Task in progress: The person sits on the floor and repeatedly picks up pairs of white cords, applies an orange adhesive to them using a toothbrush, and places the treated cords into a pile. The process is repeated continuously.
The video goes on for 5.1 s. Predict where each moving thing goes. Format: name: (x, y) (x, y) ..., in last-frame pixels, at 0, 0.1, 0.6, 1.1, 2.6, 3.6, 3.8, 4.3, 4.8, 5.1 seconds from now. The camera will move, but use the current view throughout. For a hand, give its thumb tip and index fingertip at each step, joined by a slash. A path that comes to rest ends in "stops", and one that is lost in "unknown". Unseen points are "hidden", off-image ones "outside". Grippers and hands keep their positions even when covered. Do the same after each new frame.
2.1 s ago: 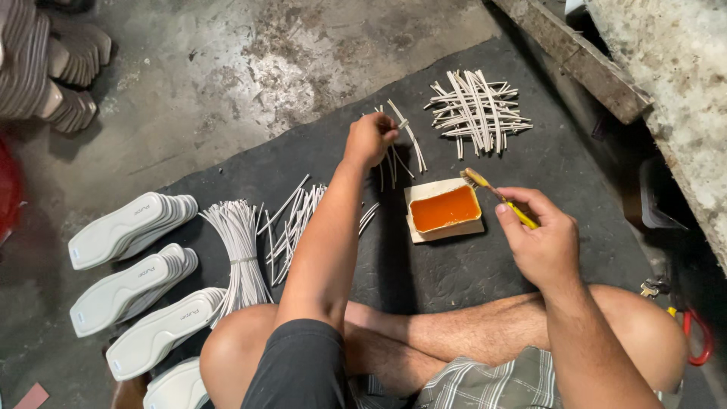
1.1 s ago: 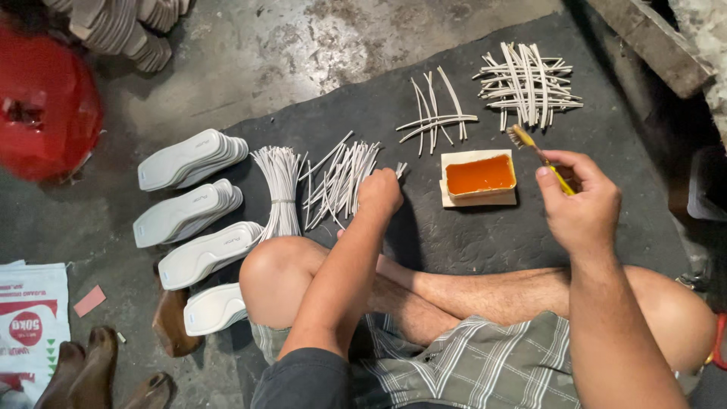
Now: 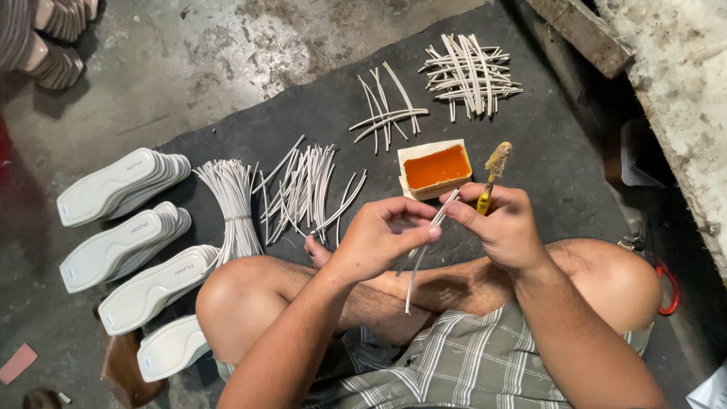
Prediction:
yellow toothbrush: (488, 190) (487, 190) (489, 189) (486, 189) hidden (474, 186) (450, 184) (455, 177) (455, 191) (461, 184)
pair of white cords: (424, 242) (421, 243) (420, 244) (422, 245) hidden (381, 238) (377, 243) (380, 237) (385, 176) (387, 175)
right hand: (455, 207)/(449, 199) (454, 208)/(448, 200) (457, 205)/(454, 199) (456, 206)/(451, 203) (382, 227)/(376, 225) (475, 194)/(471, 182) (458, 194)/(453, 182) (462, 184)/(459, 171) (430, 204)/(425, 204) (434, 203)/(436, 210)

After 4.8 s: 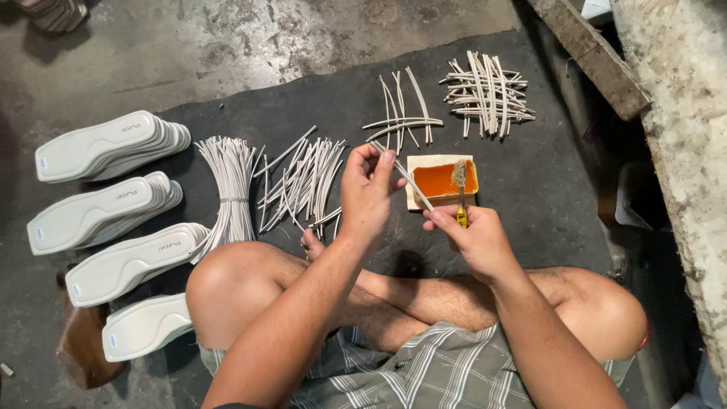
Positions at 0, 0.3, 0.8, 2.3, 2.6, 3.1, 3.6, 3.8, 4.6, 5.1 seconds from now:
yellow toothbrush: (461, 204) (468, 199) (471, 199) (502, 190) (504, 188) (484, 192) (489, 208) (499, 195) (509, 189) (497, 192)
pair of white cords: (407, 180) (413, 179) (445, 208) (415, 109) (431, 98) (411, 108) stops
pair of white cords: hidden hidden hidden hidden hidden (349, 191) (363, 188) (429, 202) (443, 244) (426, 250)
left hand: (390, 153)/(390, 152) (389, 152)/(385, 151) (423, 213)/(436, 200) (416, 113)/(419, 108) (424, 111)/(425, 99) (358, 185)/(355, 180) (380, 180)/(377, 168) (433, 212)/(426, 201) (451, 236)/(450, 228) (453, 231)/(451, 211)
right hand: (435, 214)/(428, 213) (439, 214)/(439, 220) (446, 215)/(447, 219) (496, 190)/(503, 183) (497, 190)/(504, 184) (483, 194)/(484, 181) (493, 219)/(492, 208) (472, 206)/(471, 202) (481, 204)/(471, 198) (466, 207)/(461, 204)

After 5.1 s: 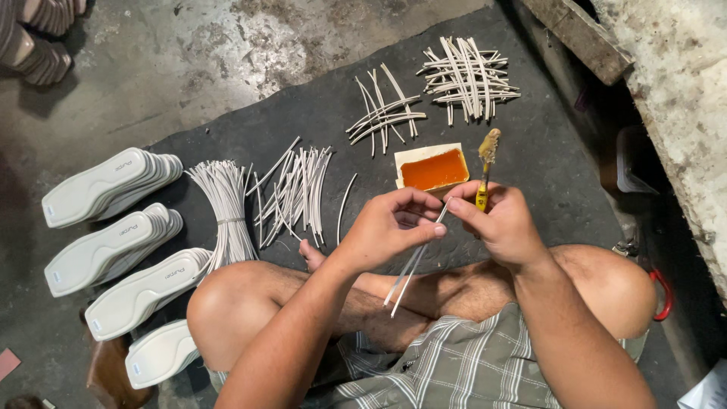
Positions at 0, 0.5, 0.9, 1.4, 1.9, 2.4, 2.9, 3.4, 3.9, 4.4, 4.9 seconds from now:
yellow toothbrush: (484, 184) (471, 180) (459, 192) (469, 180) (447, 201) (458, 192) (459, 201) (454, 183) (472, 174) (510, 164) (501, 162)
pair of white cords: (418, 252) (400, 242) (385, 246) (397, 240) (392, 182) (397, 165) (434, 216) (401, 239) (406, 230) (405, 95) (384, 102)
left hand: (440, 230)/(439, 209) (423, 214)/(419, 202) (414, 206)/(414, 201) (416, 200)/(413, 194) (367, 155)/(363, 155) (410, 196)/(403, 191) (422, 222)/(427, 214) (412, 201)/(413, 191) (417, 195)/(417, 187) (399, 101)/(403, 94) (364, 135)/(358, 130)
right hand: (454, 203)/(449, 201) (461, 193)/(460, 174) (463, 199)/(460, 183) (462, 190)/(464, 178) (426, 220)/(422, 229) (434, 210)/(433, 217) (447, 218)/(446, 213) (462, 188)/(466, 178) (480, 180)/(482, 171) (513, 168)/(515, 163) (505, 167)/(507, 162)

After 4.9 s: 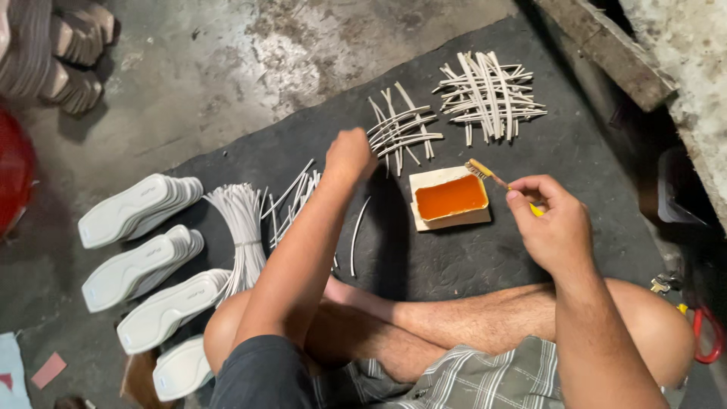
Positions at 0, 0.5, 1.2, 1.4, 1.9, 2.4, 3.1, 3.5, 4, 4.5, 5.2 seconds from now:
yellow toothbrush: (508, 187) (499, 192) (467, 207) (453, 226) (469, 228) (474, 226) (484, 253) (479, 231) (481, 221) (484, 210) (455, 225)
pair of white cords: hidden (335, 180) (381, 229) (412, 287) (416, 303) (420, 281) (410, 334) (404, 286) (406, 293) (382, 274) (386, 277)
left hand: (370, 148)/(364, 142) (333, 180)/(333, 176) (384, 214)/(366, 186) (421, 262)/(402, 231) (428, 277)/(425, 265) (426, 275)/(421, 261) (425, 303)/(439, 299) (425, 265)/(423, 251) (426, 259)/(426, 247) (400, 235)/(399, 230) (406, 232)/(408, 228)
right hand: (512, 193)/(515, 187) (490, 205)/(499, 197) (443, 222)/(444, 215) (429, 245)/(423, 237) (442, 246)/(432, 238) (444, 246)/(435, 238) (450, 280)/(438, 266) (446, 247)/(443, 241) (455, 228)/(451, 218) (477, 210)/(476, 201) (464, 231)/(461, 220)

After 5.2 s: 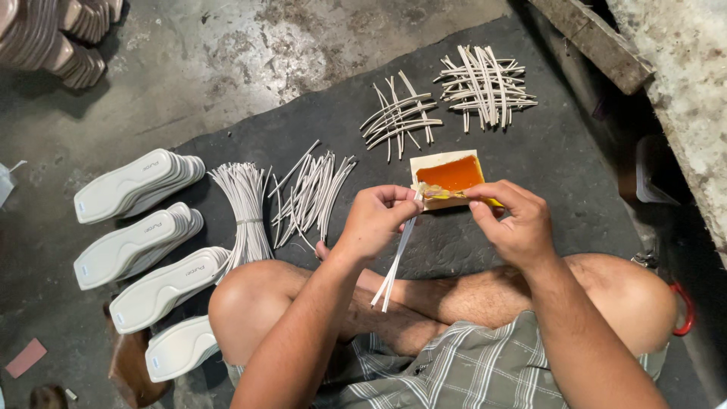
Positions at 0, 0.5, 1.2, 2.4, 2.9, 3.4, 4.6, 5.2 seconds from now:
yellow toothbrush: (466, 195) (476, 191) (451, 204) (470, 189) (464, 191) (475, 181) (523, 160) (511, 171)
pair of white cords: (400, 250) (408, 240) (398, 188) (421, 250) (411, 248) (415, 246) (390, 102) (390, 102)
left hand: (419, 205)/(420, 203) (419, 199)/(420, 194) (373, 157)/(374, 152) (432, 222)/(433, 214) (421, 211)/(423, 200) (424, 210)/(425, 200) (339, 166)/(336, 158) (339, 185)/(338, 171)
right hand: (474, 201)/(472, 190) (458, 202)/(460, 192) (431, 230)/(426, 229) (457, 207)/(460, 196) (471, 197)/(472, 186) (480, 187)/(483, 175) (523, 167)/(527, 157) (508, 178)/(512, 169)

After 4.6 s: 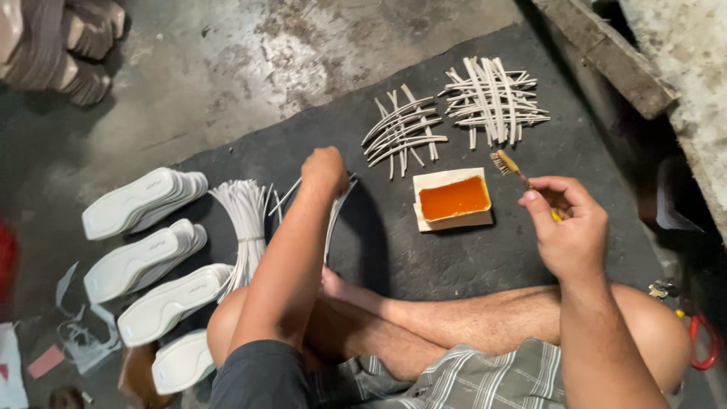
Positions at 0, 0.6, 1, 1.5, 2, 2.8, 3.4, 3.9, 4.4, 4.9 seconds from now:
yellow toothbrush: (529, 186) (515, 198) (468, 232) (487, 234) (492, 232) (487, 205) (502, 236) (462, 226) (441, 247) (465, 223)
pair of white cords: hidden (328, 184) (406, 300) (422, 300) (424, 319) (400, 272) (400, 274) (401, 274) (402, 233) (416, 194)
left hand: (340, 174)/(337, 165) (337, 197)/(336, 182) (424, 272)/(414, 257) (432, 268)/(420, 257) (430, 274)/(413, 257) (414, 239)/(397, 223) (408, 235)/(392, 209) (411, 235)/(389, 200) (389, 205)/(364, 189) (423, 250)/(417, 238)
right hand: (529, 194)/(534, 183) (511, 206)/(516, 196) (440, 248)/(436, 238) (450, 251)/(445, 247) (457, 252)/(447, 249) (477, 215)/(478, 201) (494, 233)/(490, 220) (468, 235)/(465, 221) (416, 260)/(411, 262) (442, 238)/(441, 246)

